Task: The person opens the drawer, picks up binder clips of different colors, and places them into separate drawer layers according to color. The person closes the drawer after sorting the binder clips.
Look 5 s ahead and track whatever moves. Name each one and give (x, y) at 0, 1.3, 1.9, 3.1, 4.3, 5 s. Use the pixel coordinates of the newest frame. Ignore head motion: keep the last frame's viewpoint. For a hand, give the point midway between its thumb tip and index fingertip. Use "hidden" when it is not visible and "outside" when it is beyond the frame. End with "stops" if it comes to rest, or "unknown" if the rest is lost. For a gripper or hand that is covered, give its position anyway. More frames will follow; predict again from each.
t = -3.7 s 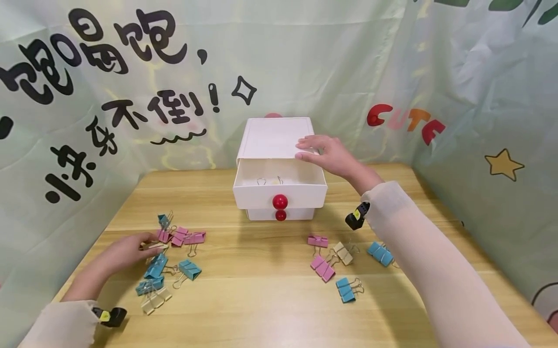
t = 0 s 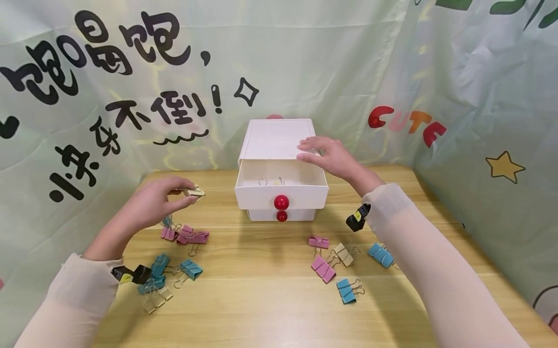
pale yellow binder clip: (195, 192) (244, 168) (270, 170) (268, 180) stops
left hand: (198, 195) (247, 171) (273, 174) (265, 157) (275, 145) (270, 150)

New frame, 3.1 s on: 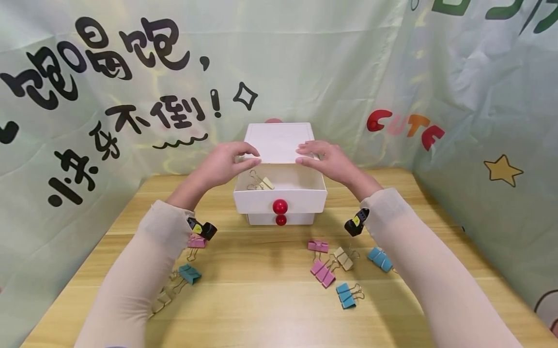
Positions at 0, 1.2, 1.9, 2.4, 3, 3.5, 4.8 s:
left hand: (263, 160) (274, 149) (268, 153) stops

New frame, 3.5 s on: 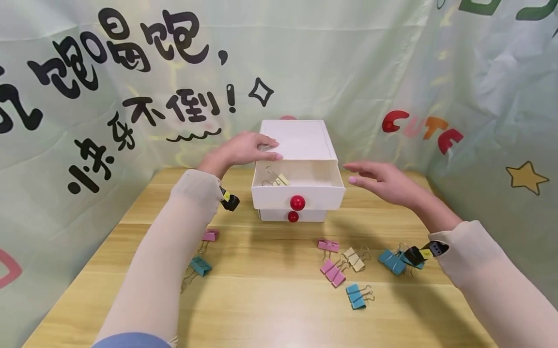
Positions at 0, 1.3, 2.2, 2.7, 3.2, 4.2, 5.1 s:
pale yellow binder clip: (353, 259) (353, 259) (353, 259) (353, 261) (355, 251) (357, 208) (347, 188)
right hand: (353, 175) (363, 239) (361, 264) (359, 262) (361, 252) (364, 212) (355, 192)

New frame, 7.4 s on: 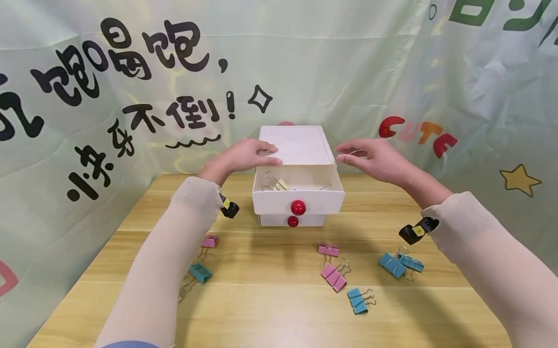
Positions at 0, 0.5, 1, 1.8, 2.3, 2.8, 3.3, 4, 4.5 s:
left hand: (284, 156) (284, 156) (284, 156) (284, 156) (284, 165) (279, 189) (247, 209) (202, 253) (186, 277)
right hand: (343, 156) (332, 150) (321, 158) stops

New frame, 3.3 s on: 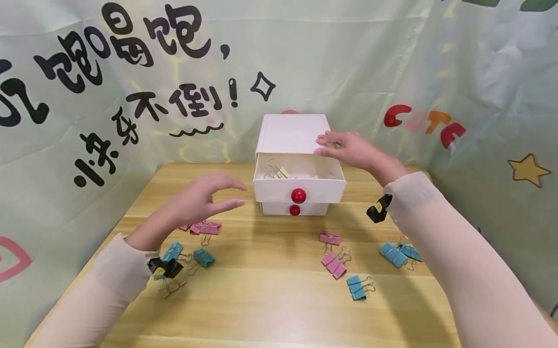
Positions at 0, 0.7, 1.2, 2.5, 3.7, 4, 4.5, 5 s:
pale yellow binder clip: (173, 283) (173, 283) (173, 283) (191, 268) (193, 268) stops
left hand: (248, 198) (204, 240) (189, 263) (189, 272) stops

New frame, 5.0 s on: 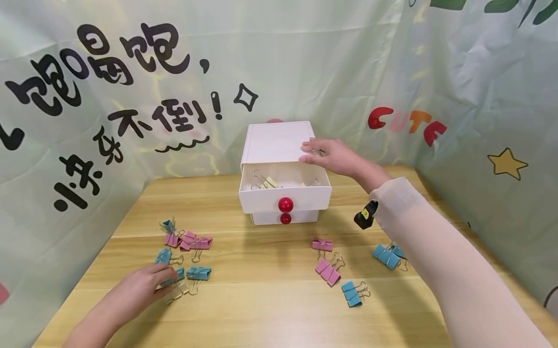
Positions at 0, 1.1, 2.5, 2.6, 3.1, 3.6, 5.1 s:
pale yellow binder clip: (175, 292) (179, 284) (181, 280) (181, 275) (192, 253) (201, 234) (259, 172)
left hand: (180, 288) (188, 288) (181, 271) (181, 268) (189, 249) (199, 227) (258, 159)

